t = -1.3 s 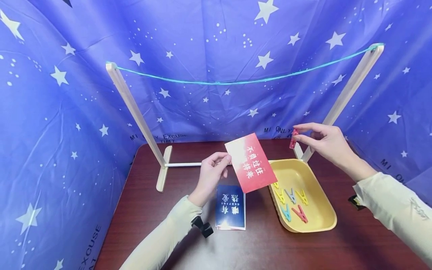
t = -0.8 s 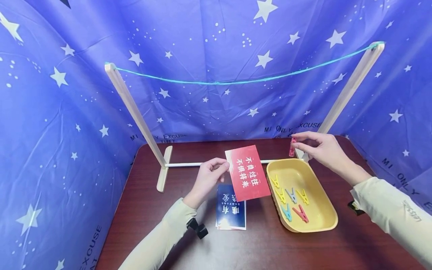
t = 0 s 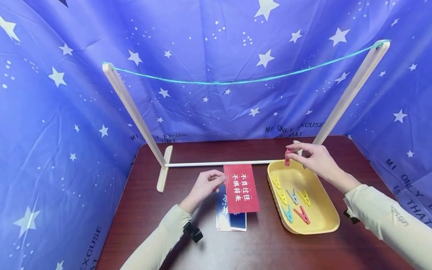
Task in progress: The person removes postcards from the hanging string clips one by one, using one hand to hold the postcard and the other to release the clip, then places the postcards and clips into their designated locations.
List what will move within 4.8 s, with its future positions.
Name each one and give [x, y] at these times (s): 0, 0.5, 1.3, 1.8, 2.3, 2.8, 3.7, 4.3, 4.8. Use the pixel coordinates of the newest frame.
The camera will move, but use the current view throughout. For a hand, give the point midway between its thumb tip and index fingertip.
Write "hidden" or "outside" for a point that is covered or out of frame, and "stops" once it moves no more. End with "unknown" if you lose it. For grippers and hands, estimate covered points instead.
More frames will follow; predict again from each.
red postcard with white characters: [241, 188] [235, 196] [232, 202] stops
red clothespin: [288, 157] [284, 164] [283, 172] [282, 175] [283, 178] [285, 179] stops
left hand: [232, 179] [228, 187] [226, 193] [226, 195] [226, 195] [225, 195] [225, 196] [223, 197] [220, 198]
right hand: [293, 152] [289, 161] [288, 168] [286, 170] [286, 172] [288, 173] [289, 178] [290, 178] [290, 173]

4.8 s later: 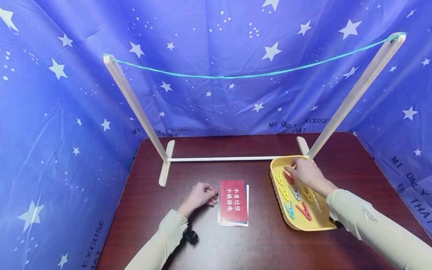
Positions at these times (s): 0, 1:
right hand: [293, 170] [258, 186]

